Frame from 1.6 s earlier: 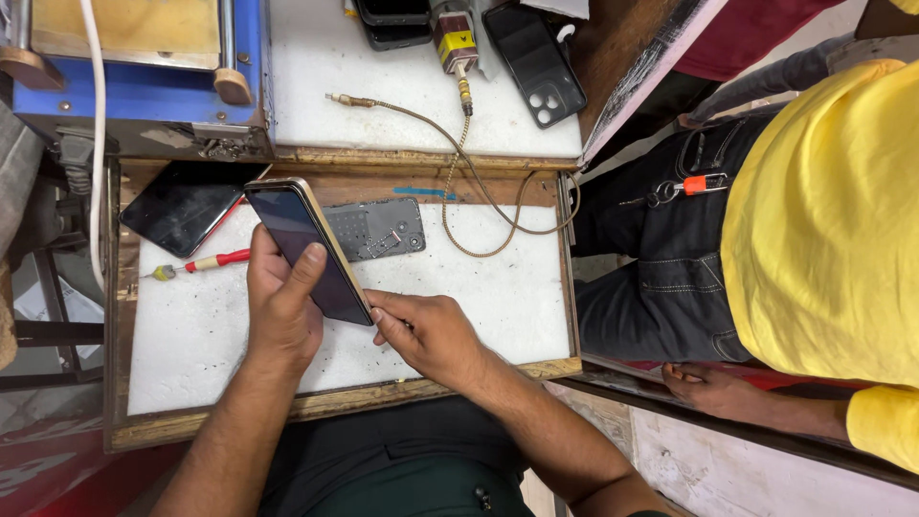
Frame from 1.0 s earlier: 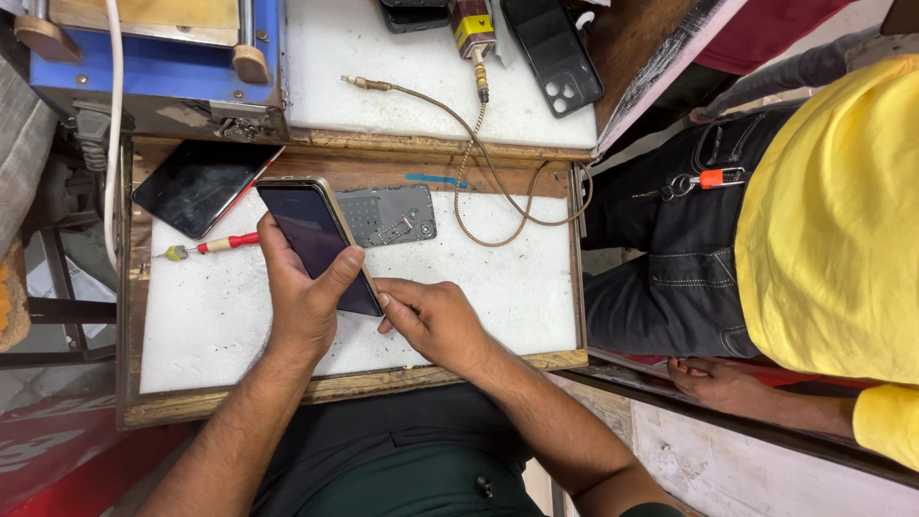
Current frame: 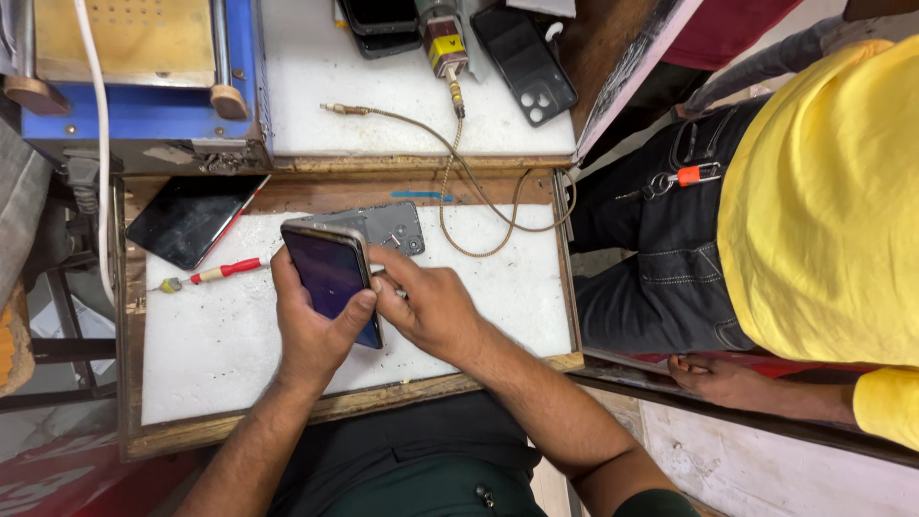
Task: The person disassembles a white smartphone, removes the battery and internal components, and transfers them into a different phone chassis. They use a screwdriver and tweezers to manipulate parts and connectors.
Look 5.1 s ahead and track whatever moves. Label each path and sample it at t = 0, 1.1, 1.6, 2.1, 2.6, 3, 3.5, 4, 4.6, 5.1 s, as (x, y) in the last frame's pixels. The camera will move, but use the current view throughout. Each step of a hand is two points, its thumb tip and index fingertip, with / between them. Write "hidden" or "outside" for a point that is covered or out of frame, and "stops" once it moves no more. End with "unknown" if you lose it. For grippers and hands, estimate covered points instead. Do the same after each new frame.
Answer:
smartphone body with screen and circuit board: (332, 279) (374, 293) (368, 302) (390, 314) (387, 309) (334, 307) (353, 301) (319, 303) (359, 304) (394, 305)
left hand: (375, 294)/(316, 236) (405, 325)/(337, 249) (378, 324)/(345, 254) (373, 342)/(380, 277) (367, 336)/(362, 261) (302, 274)/(287, 283) (344, 267)/(312, 261) (296, 267)/(271, 278) (355, 274)/(315, 265) (397, 274)/(373, 266)
right hand: (370, 288)/(364, 244) (420, 280)/(404, 268) (429, 295)/(410, 288) (431, 309)/(402, 284) (440, 296)/(425, 285) (423, 322)/(400, 306) (414, 333)/(391, 313) (403, 330)/(372, 303) (425, 333)/(398, 314) (430, 326)/(420, 316)

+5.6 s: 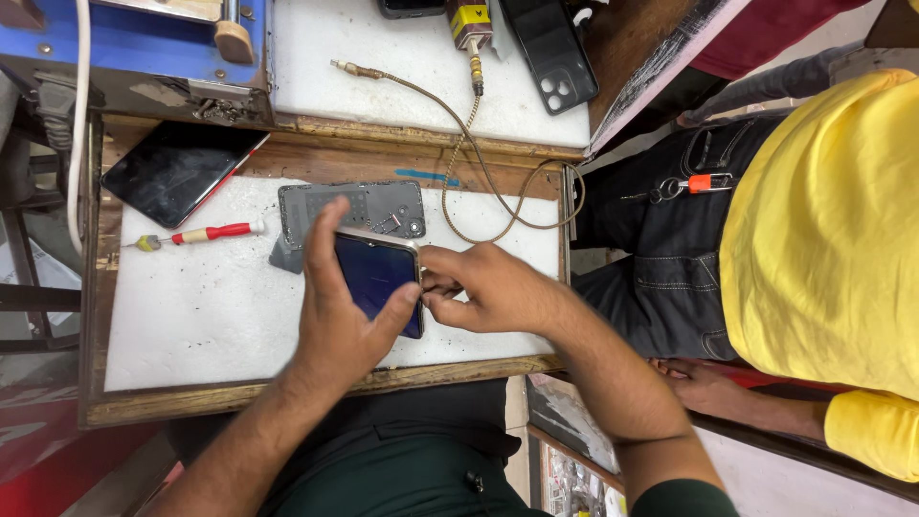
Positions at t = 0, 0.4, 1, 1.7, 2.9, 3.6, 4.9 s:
smartphone body with screen and circuit board: (379, 281) (400, 270) (390, 273) (390, 286) (365, 270) (373, 265) (414, 310)
white phone midframe: hidden hidden hidden (403, 280) (371, 257) (375, 245) (408, 275)
left hand: (416, 283)/(338, 203) (418, 311)/(350, 225) (385, 304)/(359, 238) (371, 315)/(361, 280) (326, 335)/(329, 279) (350, 284)/(354, 226) (409, 292)/(402, 258)
right hand: (432, 300)/(423, 280) (444, 286)/(429, 235) (448, 277)/(429, 247) (459, 284)/(442, 240) (342, 308)/(395, 210) (322, 315)/(379, 218) (458, 303)/(464, 271)

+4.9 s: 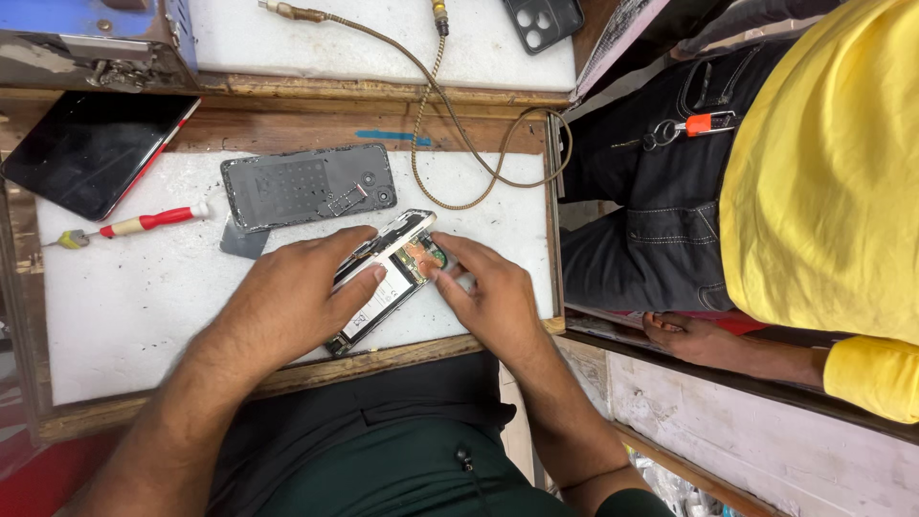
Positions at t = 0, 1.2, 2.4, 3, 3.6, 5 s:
smartphone body with screen and circuit board: (385, 292) (362, 294) (367, 286) (372, 284) (359, 274) (361, 265)
white phone midframe: (376, 253) (353, 257) (307, 191) (307, 191) (307, 191) (294, 181)
white phone battery: (378, 294) (360, 294) (360, 294) (364, 289) (353, 278) (349, 265)
gray phone back cover: (309, 187) (309, 187) (309, 187) (309, 187) (309, 187) (338, 198)
left hand: (377, 273)/(368, 234) (305, 306)/(300, 266) (166, 238)/(146, 210) (350, 349)/(342, 292) (299, 317)/(278, 274) (264, 243)/(226, 168)
right hand: (436, 278)/(441, 242) (398, 259)/(396, 246) (481, 269)/(469, 223) (462, 253)/(433, 213) (432, 279)/(420, 273) (469, 225)/(467, 200)

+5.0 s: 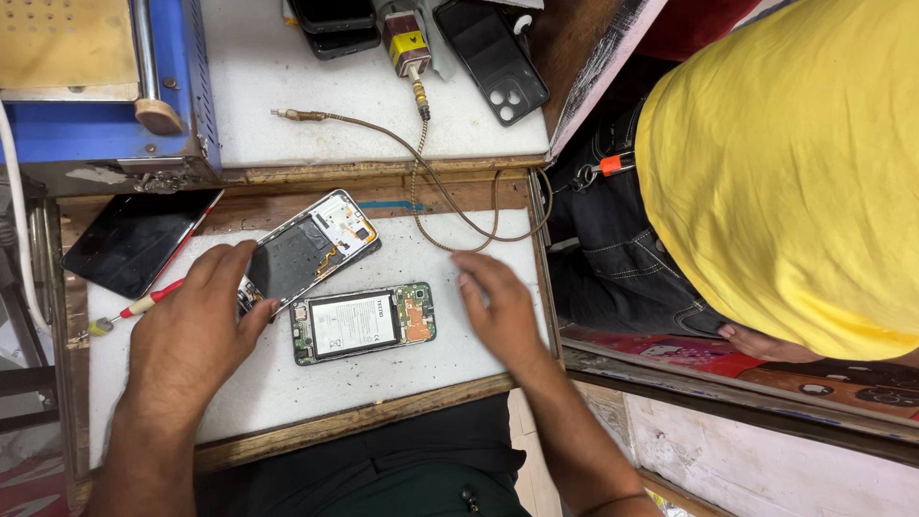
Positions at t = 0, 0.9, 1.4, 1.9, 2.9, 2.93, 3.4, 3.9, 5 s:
smartphone body with screen and circuit board: (363, 322) (363, 322) (363, 322) (363, 322) (357, 323) (358, 323) (359, 323) (362, 325) (351, 357)
white phone battery: (353, 323) (353, 323) (353, 323) (353, 323) (353, 323) (353, 323) (353, 323) (353, 326) (352, 360)
metal tweezers: hidden (503, 80) (500, 80) (426, 379) (275, 331) (276, 331) (284, 323) (276, 321) (285, 347)
left hand: (276, 308)/(244, 247) (252, 295)/(233, 274) (243, 294)/(232, 277) (349, 372)/(350, 341) (272, 330)/(271, 323) (275, 329)/(274, 322) (273, 321)/(282, 313) (253, 324)/(269, 314) (280, 336)/(291, 338)
right hand: (459, 279)/(456, 256) (527, 83)/(526, 50) (497, 93)/(511, 62) (411, 391)/(414, 377) (392, 356)/(391, 302) (392, 355)/(391, 302) (394, 356)/(401, 327) (395, 359)/(403, 330) (392, 361)/(384, 341)

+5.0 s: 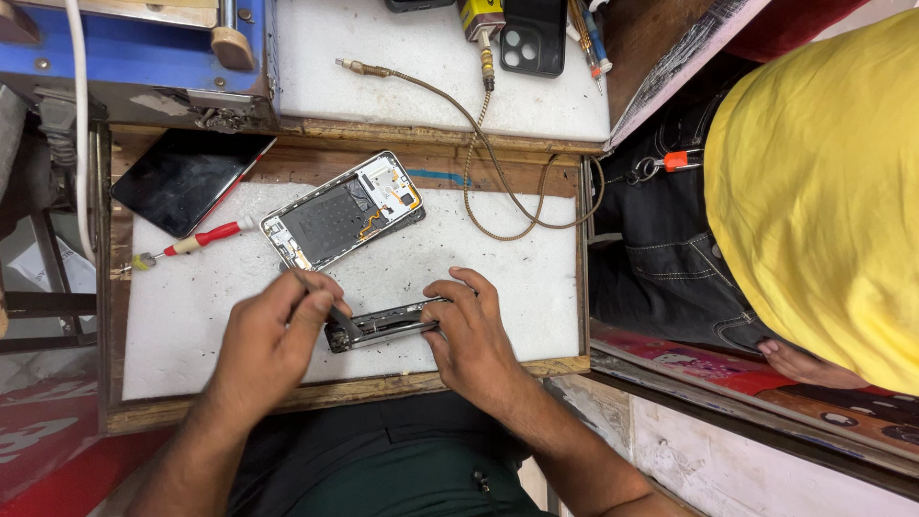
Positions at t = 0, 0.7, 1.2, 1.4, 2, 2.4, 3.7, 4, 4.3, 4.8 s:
smartphone body with screen and circuit board: (388, 325) (394, 302) (399, 306) (405, 304) (453, 306) (437, 297) (433, 296) (414, 288) (400, 313) (401, 248)
white phone battery: (389, 327) (396, 329) (316, 237) stops
metal tweezers: (329, 306) hidden hidden hidden (209, 342) stops
left hand: (325, 294)/(334, 297) (358, 339)/(358, 322) (291, 286)/(295, 252) (262, 309)/(252, 263) (440, 335)/(449, 316) (440, 325)/(444, 309) (399, 360)/(383, 299) (378, 302)/(384, 273) (358, 308)/(404, 282) (373, 296)/(359, 242)
right hand: (426, 334)/(423, 313) (421, 341)/(417, 278) (424, 343)/(422, 289) (452, 340)/(450, 275) (491, 364)/(524, 277) (478, 327)/(482, 258) (475, 317)/(468, 256) (464, 240)/(458, 214) (464, 241)/(457, 227) (476, 262)/(469, 233)

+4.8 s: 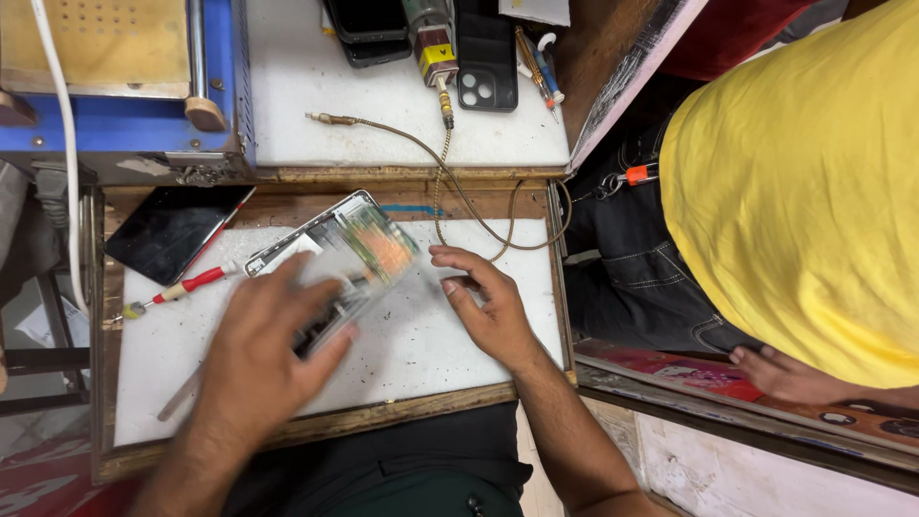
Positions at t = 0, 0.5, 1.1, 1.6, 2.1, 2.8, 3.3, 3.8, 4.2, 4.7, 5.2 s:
smartphone body with screen and circuit board: (352, 276) (251, 180) (86, 25) stops
white phone midframe: (319, 240) (319, 240) (327, 251) (334, 258) (345, 255) (322, 264) (323, 256) (296, 233) (354, 195) (389, 231) (395, 237)
white phone battery: (292, 260) (292, 260) (305, 273) (309, 279) (319, 277) (313, 281) (313, 281) (339, 276) (332, 269) (323, 260) (323, 260)
right hand: (446, 287)/(437, 260) (435, 294)/(425, 281) (426, 295)/(418, 286) (397, 254)/(398, 218) (416, 238)/(409, 223) (405, 252)/(397, 234) (400, 260)/(397, 224) (372, 290)/(360, 271) (403, 259)/(396, 233) (419, 249)/(415, 229) (425, 245)/(419, 239)

